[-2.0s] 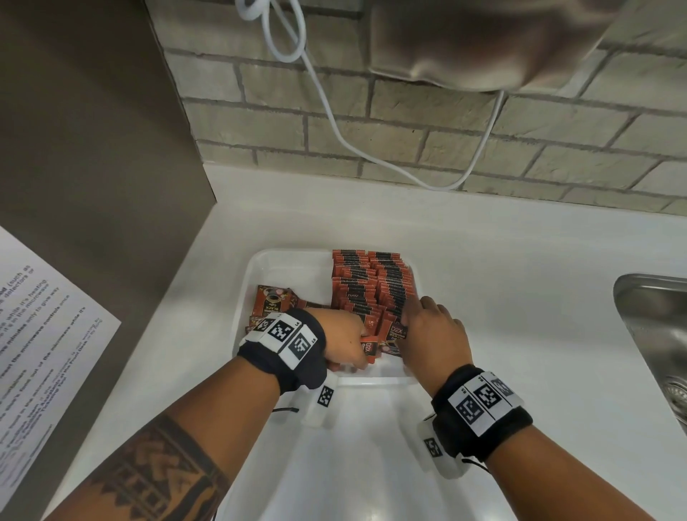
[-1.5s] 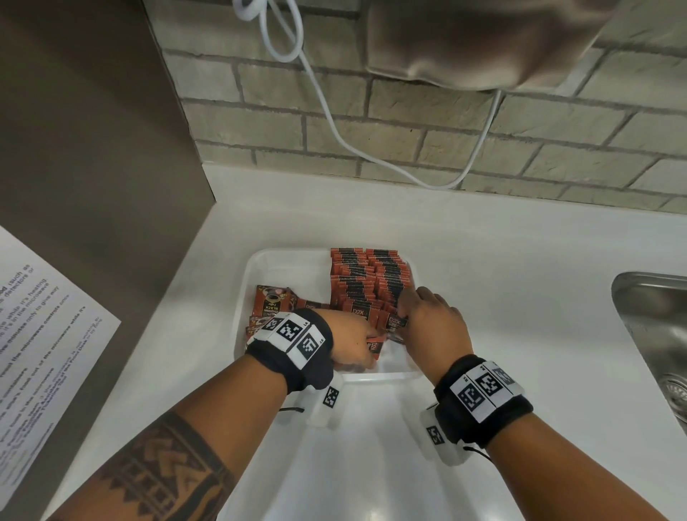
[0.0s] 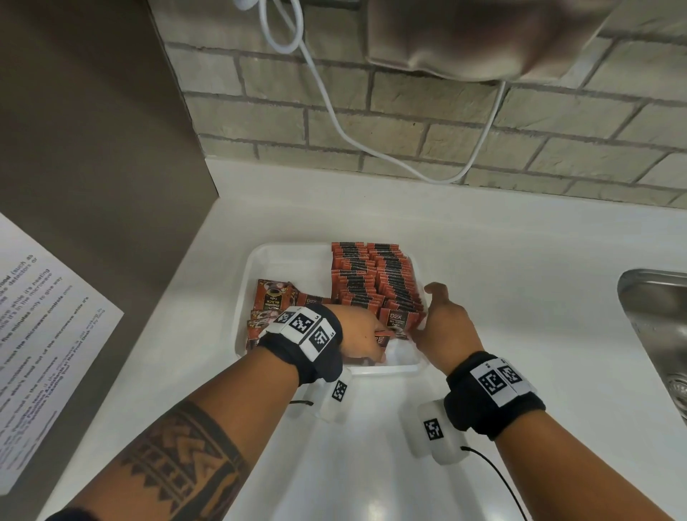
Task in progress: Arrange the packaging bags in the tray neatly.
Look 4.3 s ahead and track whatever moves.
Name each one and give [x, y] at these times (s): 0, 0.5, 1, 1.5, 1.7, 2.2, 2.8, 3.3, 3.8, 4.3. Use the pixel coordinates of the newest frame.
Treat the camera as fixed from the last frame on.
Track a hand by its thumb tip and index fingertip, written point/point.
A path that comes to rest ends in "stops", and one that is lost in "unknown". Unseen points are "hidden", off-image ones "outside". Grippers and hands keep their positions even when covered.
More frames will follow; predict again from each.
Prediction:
bunch of orange coffee sachets: [273, 298] [273, 298] [273, 298] [273, 298] [273, 298] [280, 294] [285, 304] [289, 304] [296, 312] [276, 314]
left hand: [385, 357]/[385, 343] [385, 357]/[381, 346] [384, 356]/[377, 351] [381, 358]/[372, 351] [379, 349]/[369, 350] [283, 300]/[275, 308] [279, 350]/[280, 321] [272, 342]/[275, 324] [287, 341]/[275, 322] [264, 309]/[243, 302]
right hand: [407, 318]/[426, 290] [412, 319]/[424, 298] [404, 324]/[421, 302] [399, 331]/[420, 299] [402, 342]/[429, 293] [351, 316]/[355, 310] [312, 354]/[309, 339] [312, 349]/[308, 325] [311, 344]/[305, 316] [303, 323]/[308, 333]

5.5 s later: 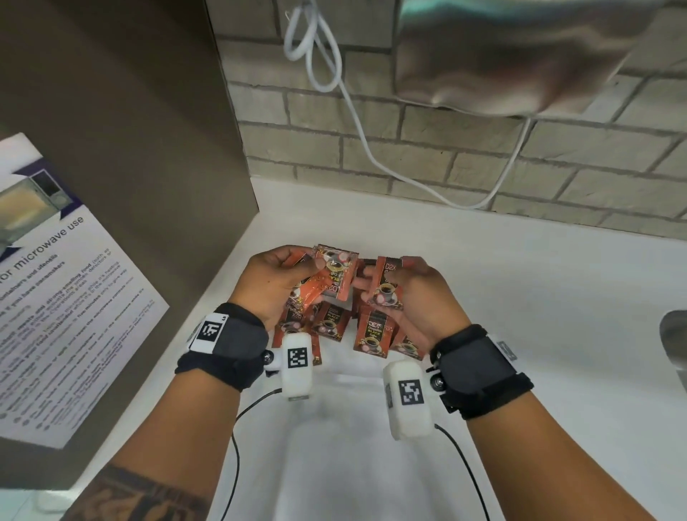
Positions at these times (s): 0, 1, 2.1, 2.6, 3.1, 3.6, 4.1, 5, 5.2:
bunch of orange coffee sachets: [324, 277] [305, 282] [318, 290] [334, 268] [343, 268] [316, 262] [322, 254] [304, 255] [301, 240]
left hand: [323, 263]/[320, 258] [313, 274]/[316, 257] [325, 274]/[328, 267] [312, 263]/[318, 246] [327, 272]/[321, 244] [313, 281]/[343, 227] [326, 273]/[340, 207] [319, 262]/[328, 251] [321, 255]/[329, 237]
right hand: [384, 275]/[383, 263] [305, 294]/[321, 266] [336, 253]/[340, 235] [314, 260]/[330, 251] [314, 259]/[319, 252] [307, 245]/[317, 239] [307, 265]/[308, 260] [318, 236]/[313, 226] [323, 231]/[318, 228]

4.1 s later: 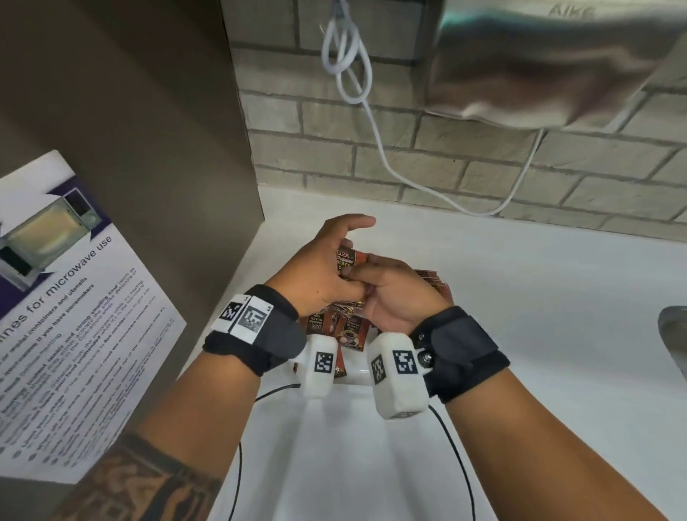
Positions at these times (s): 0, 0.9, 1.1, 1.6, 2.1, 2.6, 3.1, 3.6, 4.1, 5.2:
bunch of orange coffee sachets: [349, 265] [331, 268] [327, 252] [326, 291] [345, 297] [338, 296] [318, 268] [337, 302] [342, 305] [312, 264]
orange coffee sachet: hidden hidden [345, 254] [354, 266] [356, 276] [356, 278] [356, 278] hidden hidden hidden
orange coffee sachet: hidden hidden hidden hidden hidden hidden [351, 251] [356, 279] stops
left hand: [359, 286]/[371, 219] [355, 275]/[360, 263] [354, 268]/[360, 249] [344, 294]/[340, 300] [361, 291]/[362, 294] [356, 293]/[358, 298] [349, 266]/[344, 273] [364, 297]/[356, 299] [364, 299]/[356, 298] [343, 265]/[328, 280]
right hand: [341, 278]/[336, 272] [353, 249]/[347, 239] [356, 243]/[352, 240] [370, 253]/[367, 259] [369, 265]/[365, 269] [369, 247]/[366, 251] [365, 242]/[365, 241] [368, 263]/[365, 269] [370, 265]/[366, 268] [368, 248]/[365, 249]

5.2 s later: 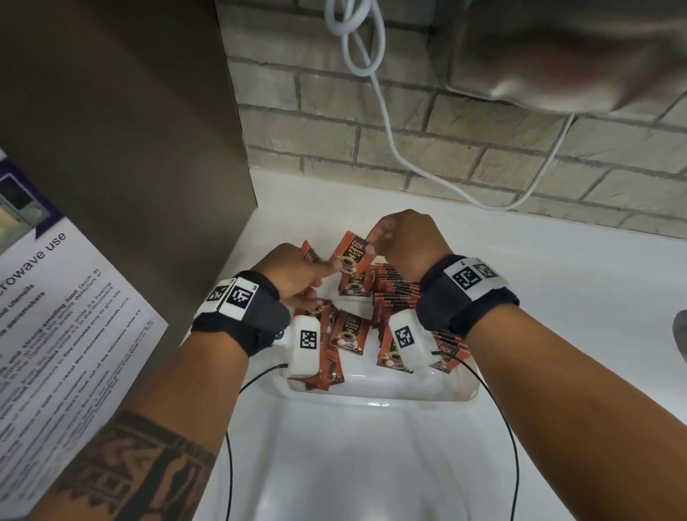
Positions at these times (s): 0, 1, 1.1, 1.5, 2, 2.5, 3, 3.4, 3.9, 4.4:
bunch of orange coffee sachets: [309, 261] hidden hidden hidden [331, 271] [309, 275] hidden hidden hidden hidden
orange coffee sachet: [353, 254] [354, 274] [354, 273] [358, 279] [358, 279] [358, 279] hidden hidden hidden hidden
orange coffee sachet: hidden hidden hidden hidden [338, 264] [347, 251] [354, 275] [354, 275] [358, 276] hidden
left hand: [343, 263]/[326, 278] [363, 300]/[355, 314] [363, 300]/[353, 314] [362, 304]/[354, 316] [353, 283]/[355, 283] [336, 287]/[324, 293] [364, 311]/[348, 314] [370, 307]/[353, 313] [366, 305]/[352, 309] [349, 290]/[366, 274]
right hand: [371, 245]/[368, 246] [375, 256]/[373, 258] [374, 258]/[368, 260] [375, 257]/[370, 254] [352, 264]/[354, 262] [370, 239]/[367, 243] [375, 257]/[378, 255] [376, 258]/[378, 260] [383, 252]/[367, 262] [359, 247]/[361, 248]

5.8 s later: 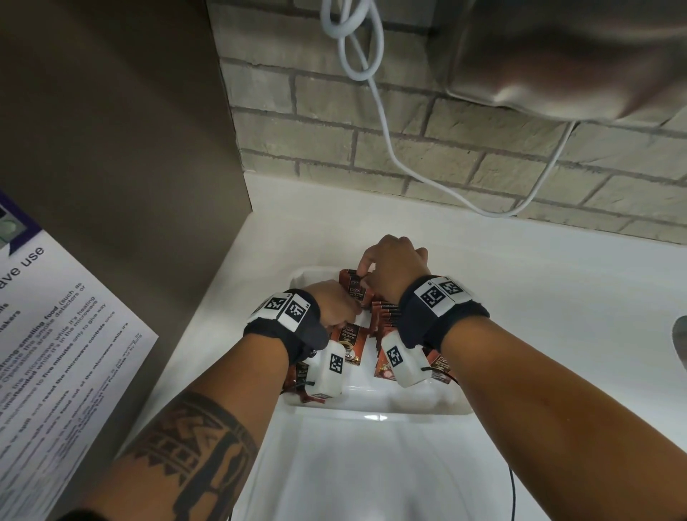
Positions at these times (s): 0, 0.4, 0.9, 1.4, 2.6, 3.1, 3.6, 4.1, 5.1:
small stack of orange coffee sachets: [351, 343] [351, 343] [351, 343] [351, 343] [335, 332] [311, 315] [283, 311] [298, 301] [380, 319]
few orange coffee sachets: hidden hidden hidden [327, 388] [311, 371] [312, 372] [315, 370] [344, 332] [424, 314]
left hand: [350, 314]/[351, 319] [357, 308]/[352, 318] [355, 310]/[348, 321] [326, 357]/[321, 352] [319, 335]/[307, 328] [304, 302]/[297, 301] [283, 301]/[266, 307] [303, 288]/[304, 278] [396, 305]/[382, 272]
right hand: [366, 275]/[357, 274] [368, 274]/[361, 270] [383, 263]/[372, 267] [358, 384]/[349, 378] [322, 391]/[320, 347] [323, 382]/[320, 346] [319, 381]/[321, 341] [352, 320]/[360, 300] [388, 326]/[398, 297]

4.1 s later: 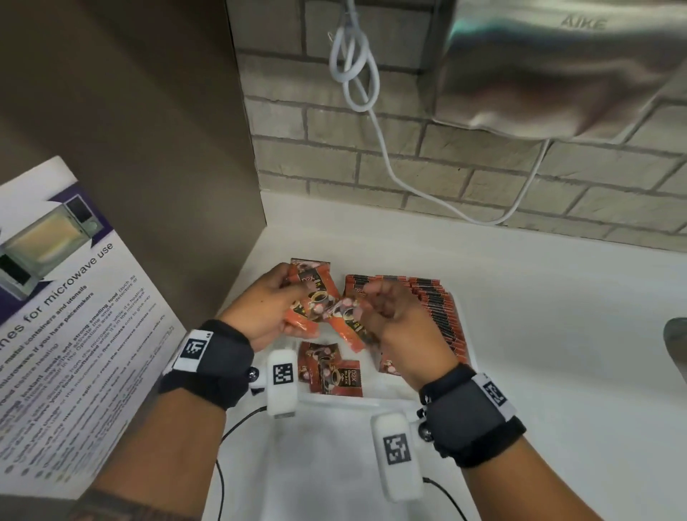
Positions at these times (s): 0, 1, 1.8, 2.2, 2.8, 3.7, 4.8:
small stack of orange coffee sachets: [310, 293] [376, 299] [332, 267] [330, 263] [349, 264] [356, 292] [378, 298]
few orange coffee sachets: [350, 320] [418, 302] [377, 304] [387, 293] [406, 277] [403, 290] hidden
left hand: [315, 285]/[315, 277] [394, 292]/[382, 267] [333, 267]/[333, 241] [335, 267]/[332, 240] [361, 281]/[362, 257] [343, 284]/[352, 286] [378, 312]/[406, 266]
right hand: [357, 310]/[364, 293] [388, 311]/[397, 289] [349, 285]/[358, 281] [376, 281]/[381, 258] [380, 256]/[382, 258] [375, 266]/[376, 256] [366, 287]/[361, 286]

